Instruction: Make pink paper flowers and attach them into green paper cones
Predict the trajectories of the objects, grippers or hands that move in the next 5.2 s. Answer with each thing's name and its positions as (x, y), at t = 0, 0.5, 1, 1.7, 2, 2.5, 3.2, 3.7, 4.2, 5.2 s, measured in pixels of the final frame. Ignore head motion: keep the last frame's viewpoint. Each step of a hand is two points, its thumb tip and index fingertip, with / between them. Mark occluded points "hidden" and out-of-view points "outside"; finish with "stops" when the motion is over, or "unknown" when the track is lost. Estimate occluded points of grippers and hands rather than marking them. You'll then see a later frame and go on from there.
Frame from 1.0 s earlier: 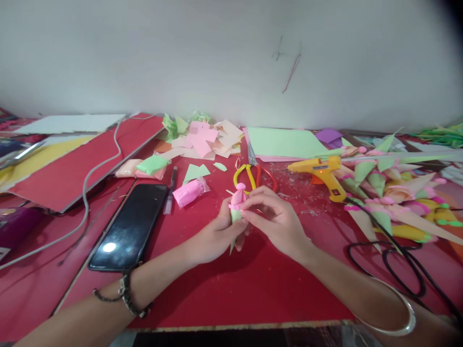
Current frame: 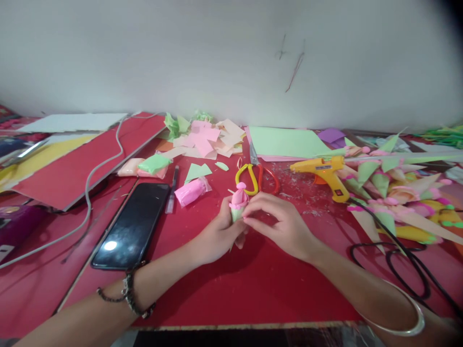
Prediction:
green paper cone with pink flower top: (238, 209) (239, 211) (241, 213) (242, 213) (214, 184) (205, 179) (216, 187) (219, 188) (224, 191) (231, 202)
plastic packet of pink clay: (192, 192) (192, 192) (192, 192) (192, 192) (192, 192) (219, 198) (232, 211) (234, 211) (238, 209) (243, 207)
left hand: (248, 218)/(244, 210) (253, 217)/(248, 211) (255, 221)/(251, 206) (255, 222)/(253, 208) (224, 193)/(220, 179) (216, 184)/(213, 181) (227, 193)/(226, 195) (229, 195)/(227, 198) (233, 201)/(228, 186) (239, 205)/(240, 203)
right hand: (247, 219)/(243, 220) (250, 211)/(248, 210) (248, 211)/(249, 208) (250, 209)/(250, 204) (261, 197)/(257, 195) (250, 208)/(245, 206) (247, 209)/(241, 205) (246, 211)/(243, 213) (252, 199)/(249, 202) (258, 192)/(251, 202)

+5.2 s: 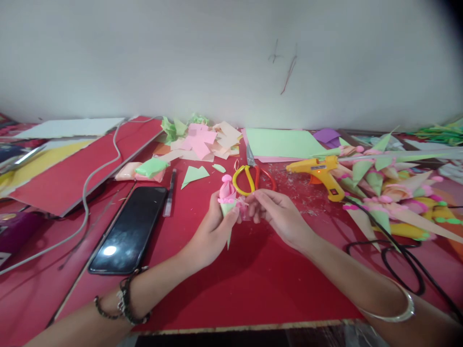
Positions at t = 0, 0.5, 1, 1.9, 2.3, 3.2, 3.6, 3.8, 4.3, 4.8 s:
green paper cone with pink flower top: (228, 204) (235, 209) (237, 212) (234, 211) (233, 211) (234, 212) (235, 213) (238, 216) (239, 221) (239, 220)
left hand: (235, 207)/(236, 205) (245, 212)/(246, 208) (242, 209)/(245, 208) (240, 207)/(240, 208) (240, 208)/(242, 207) (243, 208)/(243, 208) (243, 208)/(242, 211) (246, 212)/(245, 212) (253, 226)/(247, 216) (253, 226)/(247, 213)
right hand: (254, 194)/(247, 204) (250, 202)/(248, 204) (248, 211)/(241, 212) (249, 204)/(249, 200) (250, 201)/(248, 199) (253, 199)/(253, 198) (251, 201)/(252, 199) (253, 198)/(250, 196) (246, 213)/(242, 213) (244, 213)/(244, 209)

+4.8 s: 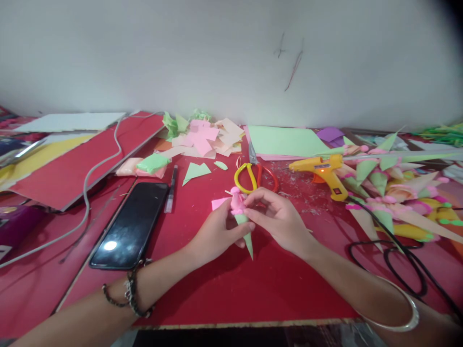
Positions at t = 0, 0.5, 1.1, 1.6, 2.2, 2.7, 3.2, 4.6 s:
green paper cone with pink flower top: (241, 218) (233, 208) (225, 201) (228, 204) (235, 211) (235, 214) (234, 214) (239, 218)
plastic packet of pink clay: (219, 204) (243, 204) (237, 206) (241, 207) (245, 207) (219, 205) stops
left hand: (255, 224)/(249, 210) (246, 211)/(241, 200) (234, 198)/(229, 199) (236, 202)/(235, 203) (247, 210)/(247, 205) (246, 216)/(250, 206) (243, 220)/(250, 204) (252, 222)/(252, 216)
right hand: (246, 211)/(247, 207) (258, 194)/(256, 195) (244, 212)/(239, 208) (251, 201)/(248, 204) (257, 194)/(257, 192) (258, 192)/(259, 193) (256, 196)/(253, 195) (253, 205)/(247, 201)

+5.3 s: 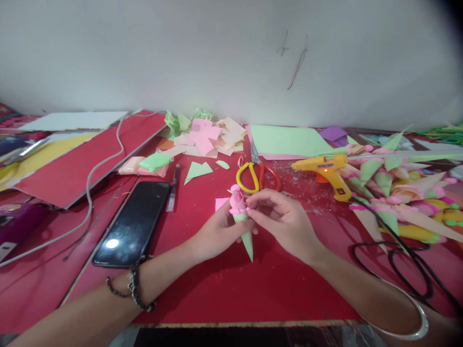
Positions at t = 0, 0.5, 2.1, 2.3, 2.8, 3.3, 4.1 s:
green paper cone with pink flower top: (241, 218) (242, 218) (230, 207) (231, 207) (223, 205) (227, 209) hidden
plastic packet of pink clay: (222, 204) (222, 204) (241, 205) (242, 206) (241, 204) (243, 205) hidden
left hand: (256, 219)/(257, 215) (256, 221)/(257, 216) (239, 201)/(241, 202) (242, 203)/(243, 204) (237, 199)/(233, 207) (232, 193)/(241, 200) unknown
right hand: (250, 211)/(247, 205) (250, 210)/(248, 209) (249, 211)/(242, 209) (250, 209)/(244, 215) (259, 193)/(254, 195) (256, 198)/(252, 196) (257, 196)/(256, 198)

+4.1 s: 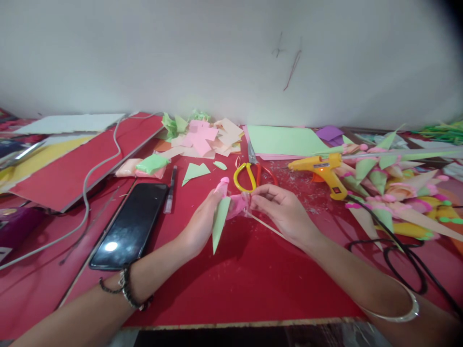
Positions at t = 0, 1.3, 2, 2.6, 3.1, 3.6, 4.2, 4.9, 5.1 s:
green paper cone with pink flower top: hidden (244, 219) (242, 219) (230, 207) (234, 211) stops
plastic packet of pink clay: hidden (218, 202) (218, 202) (238, 206) stops
right hand: (253, 196)/(253, 198) (248, 208)/(244, 207) (245, 209)/(243, 202) (249, 207)/(244, 203) (243, 209)/(240, 204) (248, 203)/(247, 207) (263, 187)/(262, 185) (258, 195)/(258, 188) (258, 193)/(257, 194)

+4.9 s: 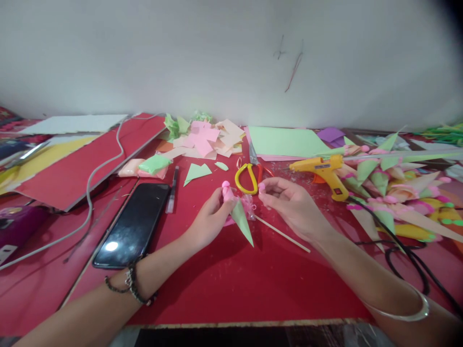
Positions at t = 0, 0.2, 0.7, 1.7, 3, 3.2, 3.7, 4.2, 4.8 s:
right hand: (259, 196)/(259, 189) (260, 194)/(258, 195) (256, 196)/(254, 195) (260, 193)/(259, 199) (262, 194)/(259, 189) (262, 194)/(257, 187) (263, 189)/(262, 200) (264, 189)/(260, 188) (259, 195)/(260, 198)

